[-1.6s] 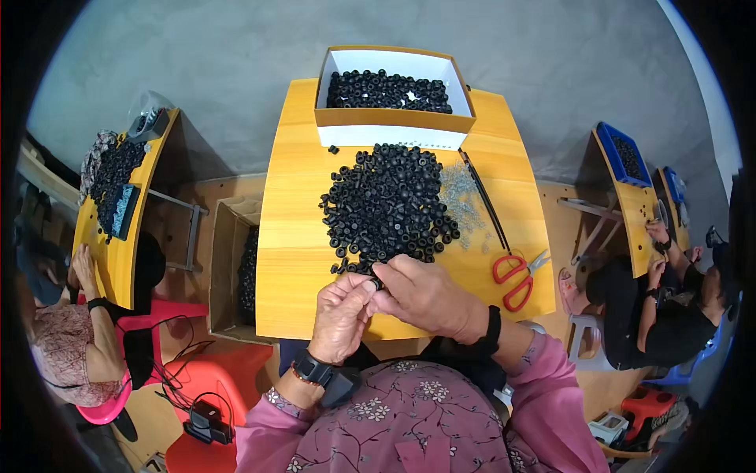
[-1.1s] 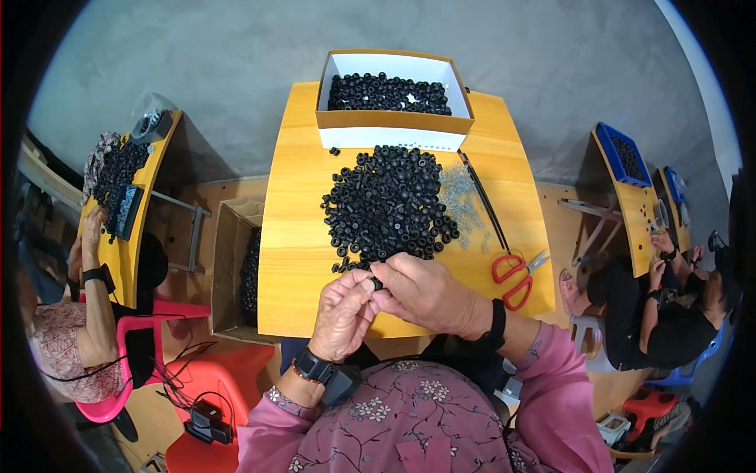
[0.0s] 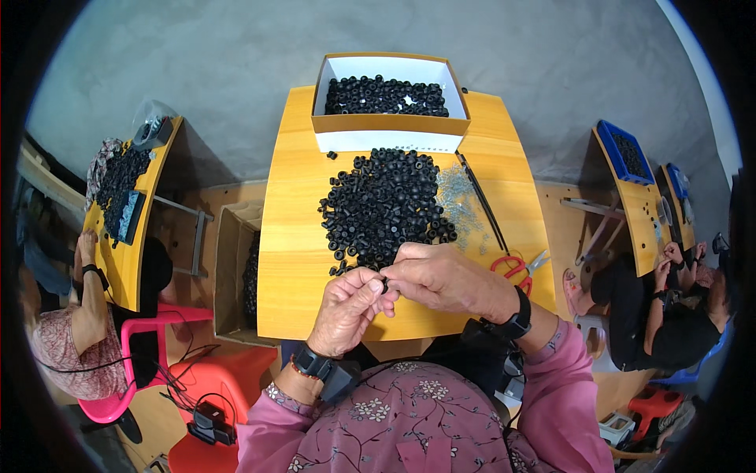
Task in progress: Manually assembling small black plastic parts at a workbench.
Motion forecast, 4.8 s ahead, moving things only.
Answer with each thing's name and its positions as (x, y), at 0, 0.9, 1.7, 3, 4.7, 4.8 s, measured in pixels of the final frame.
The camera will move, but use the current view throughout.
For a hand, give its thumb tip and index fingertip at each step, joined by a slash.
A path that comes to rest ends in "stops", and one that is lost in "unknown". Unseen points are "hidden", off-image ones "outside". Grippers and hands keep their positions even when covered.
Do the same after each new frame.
black plastic cord lock: (383, 285) (380, 281) (370, 274) (370, 272) (375, 283) (376, 283)
left hand: (373, 279)/(382, 280) (377, 282)/(384, 286) (364, 271)/(368, 273) (371, 275)/(374, 267) (376, 287)/(380, 284) (376, 287)/(380, 284)
right hand: (398, 287)/(388, 277) (400, 295)/(387, 284) (380, 293)/(372, 260) (377, 287)/(377, 257) (381, 299)/(387, 287) (382, 298)/(387, 287)

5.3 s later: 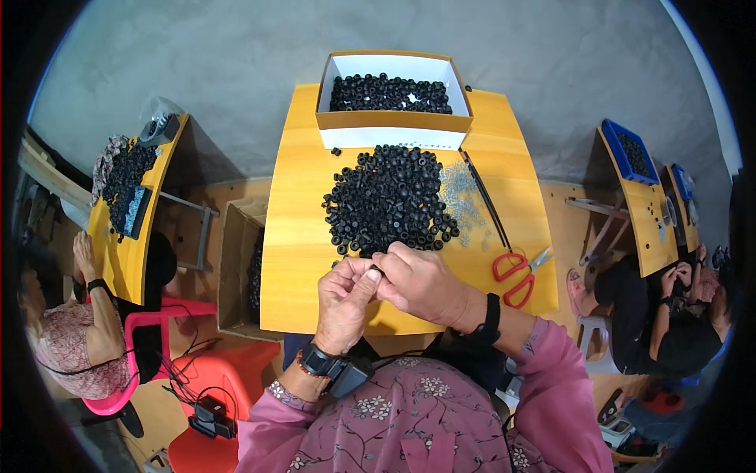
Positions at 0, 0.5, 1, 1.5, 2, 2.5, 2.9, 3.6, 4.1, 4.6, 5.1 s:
round black plastic shell: (335, 264) (335, 264) (335, 264) (339, 267) (305, 276) (318, 272) (344, 268) (343, 276) (352, 276) (388, 294) (391, 300)
small black plastic plunger: hidden (344, 268) (344, 268) (344, 268) (344, 268) (361, 276) (405, 297) (380, 279) (375, 267) (407, 271) (435, 274)
left hand: (372, 272)/(377, 270) (241, 275)/(254, 278) (303, 269)/(300, 262) (341, 274)/(341, 263) (305, 278)/(302, 274) (321, 277)/(319, 265) (352, 271)/(350, 260) (349, 282)/(347, 264) (355, 283)/(349, 272) (387, 298)/(382, 291) (392, 305)/(386, 298)
right hand: (379, 286)/(379, 264) (396, 302)/(394, 288) (399, 304)/(398, 295) (401, 306)/(399, 296) (356, 273)/(350, 262) (367, 282)/(367, 276) (408, 303)/(411, 293) (387, 282)/(377, 271) (381, 272)/(376, 265) (432, 303)/(429, 295) (477, 260)/(473, 249)

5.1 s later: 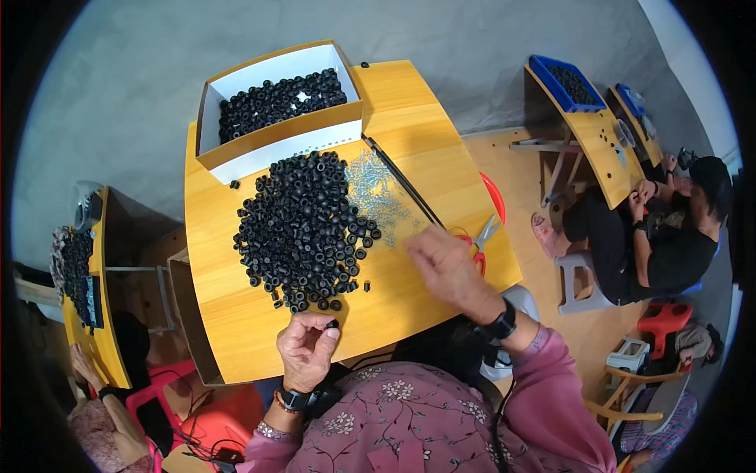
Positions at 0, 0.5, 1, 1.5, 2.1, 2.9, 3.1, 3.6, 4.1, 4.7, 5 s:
round black plastic shell: (332, 324) (335, 324) (331, 318) (322, 327) (317, 329) (315, 330) (316, 329) (314, 325) (314, 324) (320, 324) (322, 323)
small black plastic plunger: (366, 286) (366, 286) (366, 286) (366, 286) (366, 286) (366, 286) (368, 286) (354, 312) (335, 322) (316, 325) (317, 323)
tiny metal spring: hidden hidden (396, 226) (318, 327) (312, 332) (316, 329) (317, 328) (315, 324) (315, 323) hidden hidden
left hand: (336, 329)/(328, 322) (338, 328)/(331, 323) (332, 323)/(327, 317) (321, 334)/(316, 322) (317, 335)/(314, 326) (315, 333)/(311, 327) (315, 332)/(312, 326) (313, 331)/(310, 322) (312, 329)/(310, 319) (317, 330)/(317, 318) (318, 328)/(318, 316)
right hand: (412, 257)/(404, 246) (411, 224)/(411, 220) (408, 232)/(405, 229) (335, 328)/(318, 323) (323, 336)/(310, 329) (386, 274)/(382, 264) (378, 283)/(377, 273) (364, 309)/(353, 299) (347, 317)/(335, 308) (331, 322)/(320, 312) (334, 318)/(320, 309)

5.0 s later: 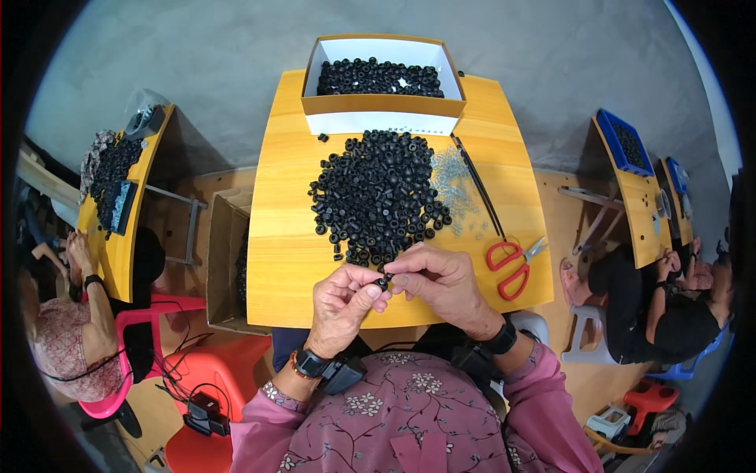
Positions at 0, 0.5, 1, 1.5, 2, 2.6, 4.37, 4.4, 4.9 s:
round black plastic shell: (380, 284) (382, 283) (376, 283) (379, 283) (381, 282) (381, 273) (369, 267) (369, 267) (380, 276)
left hand: (376, 287)/(378, 277) (378, 286)/(378, 277) (375, 283)/(377, 277) (378, 283)/(381, 282) (373, 274)/(378, 276) (373, 273)/(380, 273) (361, 267)/(369, 266) (361, 267)/(369, 267) (370, 270)/(374, 274)
right hand: (398, 280)/(388, 268) (394, 282)/(389, 272) (391, 282)/(381, 274) (393, 284)/(380, 280) (381, 297)/(376, 264) (388, 289)/(386, 257) (374, 279)/(378, 265) (374, 279)/(379, 265) (380, 289)/(374, 257)

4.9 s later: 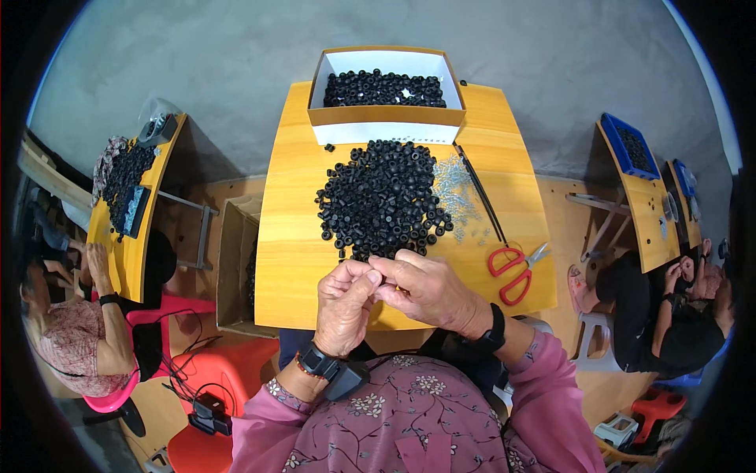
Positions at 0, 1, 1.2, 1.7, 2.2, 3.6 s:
round black plastic shell: (382, 279) (376, 276) (328, 278) (236, 277) hidden hidden
round black plastic shell: hidden hidden hidden (340, 245) (340, 245) (307, 262)
left hand: (372, 274)/(376, 277) (365, 270)/(373, 281) (363, 265)/(372, 276) (236, 276)/(223, 265) (328, 257)/(331, 249) (307, 264)/(309, 253)
right hand: (382, 292)/(376, 261) (376, 292)/(390, 280) (372, 288)/(386, 276) (392, 317)/(397, 310) (392, 311)/(394, 304) (349, 273)/(352, 270)

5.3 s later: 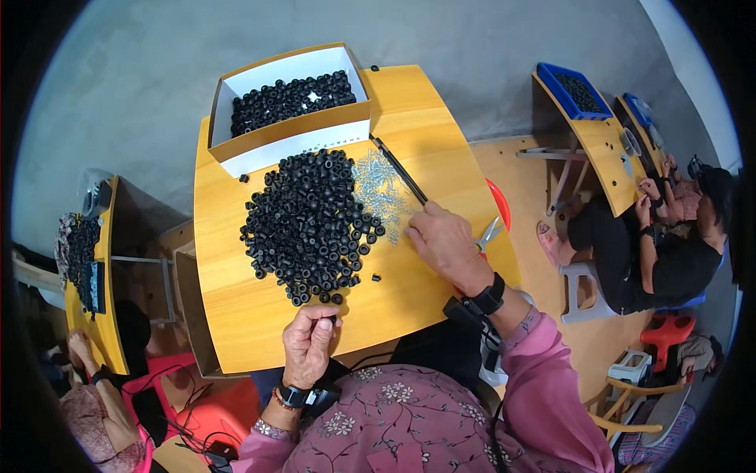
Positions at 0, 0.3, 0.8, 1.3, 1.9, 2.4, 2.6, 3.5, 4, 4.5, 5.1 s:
tiny metal spring: hidden hidden hidden hidden hidden hidden hidden hidden (395, 229) (400, 223) (349, 319)
right hand: (412, 230)/(417, 227) (416, 229)/(418, 229) (420, 219)/(417, 215) (414, 224)/(414, 220) (421, 226)/(419, 222) (418, 229)/(420, 227) (422, 226)/(420, 221) (405, 229)/(408, 226) (404, 228)/(406, 228) (408, 220)/(410, 219) (356, 320)/(356, 316)

